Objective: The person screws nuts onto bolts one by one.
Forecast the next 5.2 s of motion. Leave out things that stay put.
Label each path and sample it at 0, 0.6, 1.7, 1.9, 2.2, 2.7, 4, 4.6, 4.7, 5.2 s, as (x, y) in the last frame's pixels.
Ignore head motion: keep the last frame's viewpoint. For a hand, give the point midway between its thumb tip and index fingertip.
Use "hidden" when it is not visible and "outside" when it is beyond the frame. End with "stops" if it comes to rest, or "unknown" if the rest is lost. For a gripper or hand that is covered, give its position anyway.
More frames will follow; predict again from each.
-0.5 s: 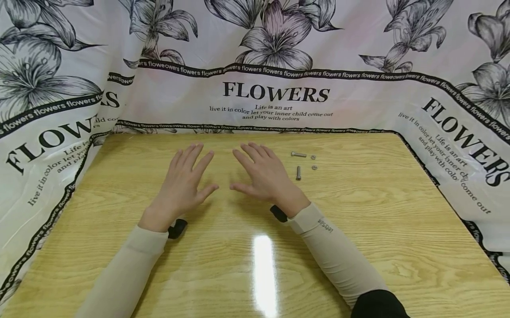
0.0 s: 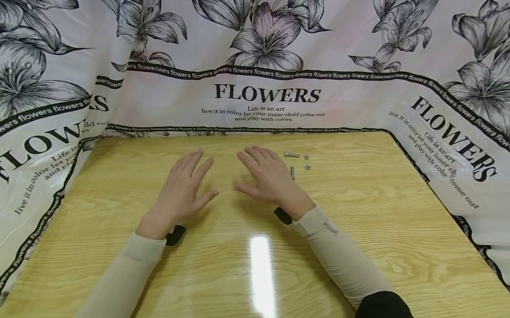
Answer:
left hand: (220, 176) (243, 180) (275, 182) (278, 183) (282, 182) (293, 180) (301, 177) stops
right hand: (241, 170) (258, 170) (282, 168) (284, 167) (291, 163) (300, 160) (311, 165) (312, 168) stops

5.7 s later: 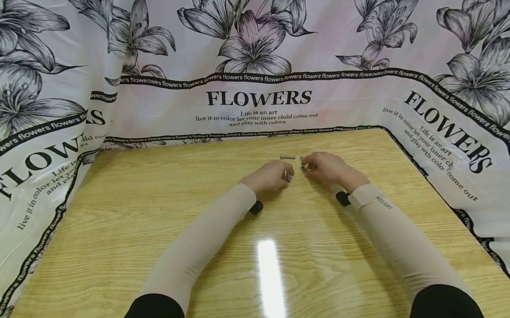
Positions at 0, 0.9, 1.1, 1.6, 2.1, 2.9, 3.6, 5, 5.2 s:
silver hex bolt: (288, 177) (287, 179) (288, 179) (289, 178) (286, 178) (280, 176) (270, 176) (255, 173) (255, 172)
silver hex nut: (304, 168) hidden hidden hidden (304, 170) (297, 172) (288, 175) (266, 173) (265, 173)
left hand: (295, 180) (293, 182) (292, 182) (294, 180) (294, 182) (281, 179) (271, 177) (255, 173) (253, 173)
right hand: (307, 169) (306, 171) (307, 172) (308, 171) (308, 170) (300, 172) (292, 175) (270, 173) (269, 172)

